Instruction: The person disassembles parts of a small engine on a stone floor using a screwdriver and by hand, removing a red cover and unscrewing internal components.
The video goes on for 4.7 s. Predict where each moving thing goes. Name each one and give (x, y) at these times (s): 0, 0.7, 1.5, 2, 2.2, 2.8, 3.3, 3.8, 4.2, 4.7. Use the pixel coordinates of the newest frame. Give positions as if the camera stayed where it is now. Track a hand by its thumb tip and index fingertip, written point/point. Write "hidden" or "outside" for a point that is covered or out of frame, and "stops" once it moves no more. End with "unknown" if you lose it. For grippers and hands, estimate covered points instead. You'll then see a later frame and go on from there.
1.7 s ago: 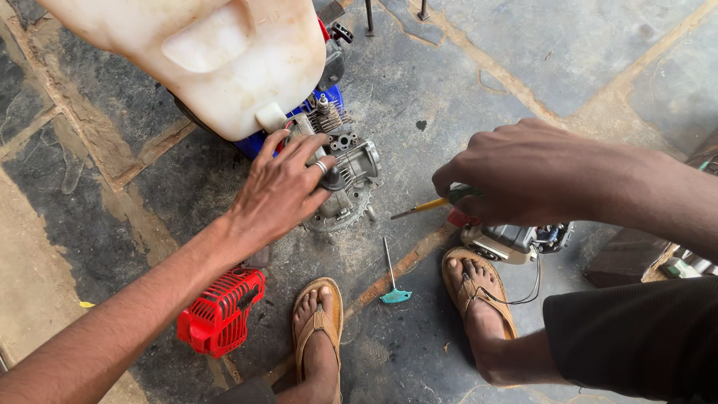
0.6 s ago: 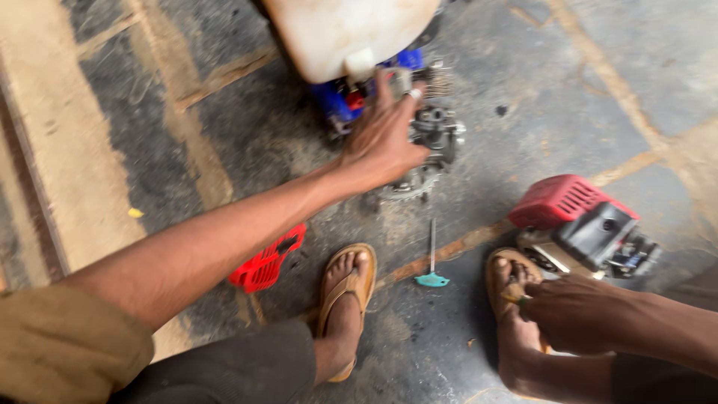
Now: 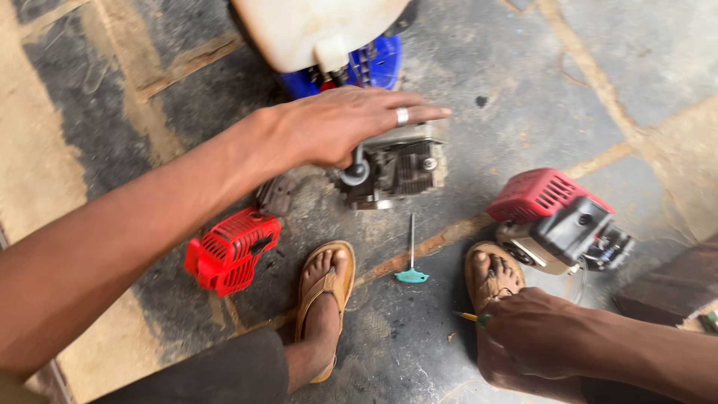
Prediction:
grey metal engine block: (395, 163) (376, 158) (382, 173) (390, 154) (388, 123) (372, 147) (374, 138) (368, 147) (361, 154) (356, 155)
green and yellow screwdriver: (476, 319) (411, 284) stops
left hand: (358, 166)/(457, 107) (385, 200)/(417, 137) (363, 196)/(412, 118) (368, 170)/(434, 106) (349, 130)/(411, 58) (342, 106)/(413, 79) (346, 109)/(395, 57) (338, 150)/(354, 109) (346, 162)/(347, 103) (354, 147)/(347, 89)
right hand: (520, 354)/(528, 352) (500, 285)/(493, 279) (466, 222)/(448, 123) (416, 174)/(406, 130) (427, 151)/(431, 88) (408, 156)/(427, 144) (395, 134)/(428, 139) (385, 161)/(418, 143) (388, 174)/(423, 150) (395, 168)/(422, 160)

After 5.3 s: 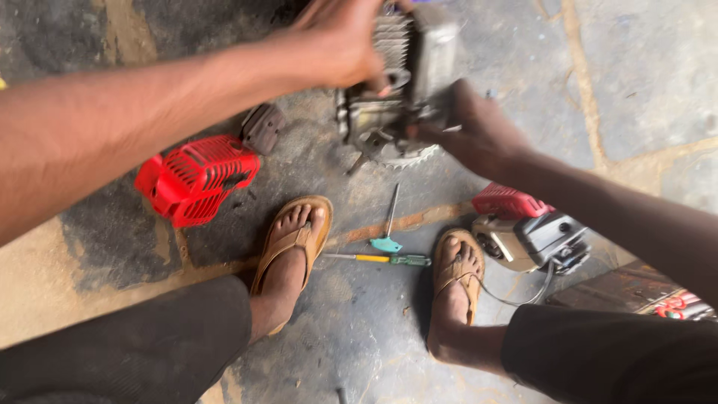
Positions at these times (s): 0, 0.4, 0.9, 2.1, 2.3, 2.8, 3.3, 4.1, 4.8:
grey metal engine block: (402, 84) (373, 77) (375, 79) (393, 93) (386, 91) (386, 104) stops
dark brown metal muffler: (263, 128) (263, 128) (263, 128) (263, 128) (263, 128) (263, 128) (263, 128) (255, 134) outside
left hand: (389, 92)/(400, 5) (336, 102)/(345, 27) (340, 118)/(344, 17) (362, 87)/(341, 53) (358, 89)/(336, 57) (369, 91)/(350, 47) (304, 97)/(294, 64) (263, 145)/(250, 136) outside
right hand: (402, 143)/(434, 116) (385, 136)/(413, 110) (368, 142)/(405, 118) (406, 118)/(430, 78) (392, 152)/(418, 72) (383, 161)/(412, 71) (421, 144)/(458, 32) (430, 179)/(418, 101) outside

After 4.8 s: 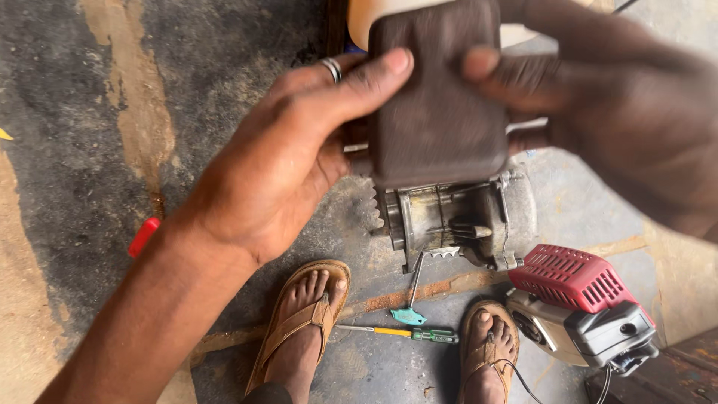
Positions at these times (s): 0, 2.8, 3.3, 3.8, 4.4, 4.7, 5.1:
dark brown metal muffler: (438, 95) (478, 160) (459, 153) stops
left hand: (395, 64)/(433, 96) (492, 191)/(472, 130) (476, 187)/(446, 95) (477, 185)/(447, 94) (477, 185)/(444, 99) stops

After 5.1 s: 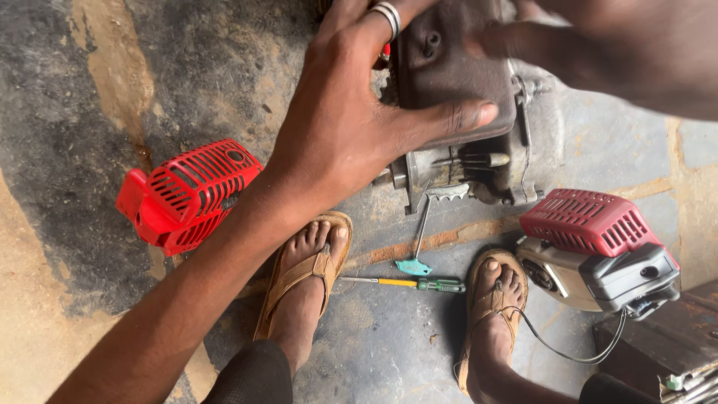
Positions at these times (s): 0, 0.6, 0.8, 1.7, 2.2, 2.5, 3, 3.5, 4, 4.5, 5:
left hand: (487, 118)/outside (493, 121)/(449, 10) (495, 122)/(449, 5) (488, 121)/(438, 48) (494, 122)/(443, 37) (497, 124)/(454, 20) (487, 121)/outside (483, 124)/outside (464, 150)/(442, 6) (465, 150)/outside (457, 148)/(433, 5)
right hand: (499, 55)/(509, 22) (490, 51)/(493, 33) (500, 43)/(499, 38) (474, 63)/(433, 40) (468, 55)/(427, 29) (469, 76)/(428, 41) (485, 50)/(484, 21) (529, 56)/(481, 36) (486, 56)/(472, 36) (503, 62)/(468, 44) (513, 91)/(486, 50)

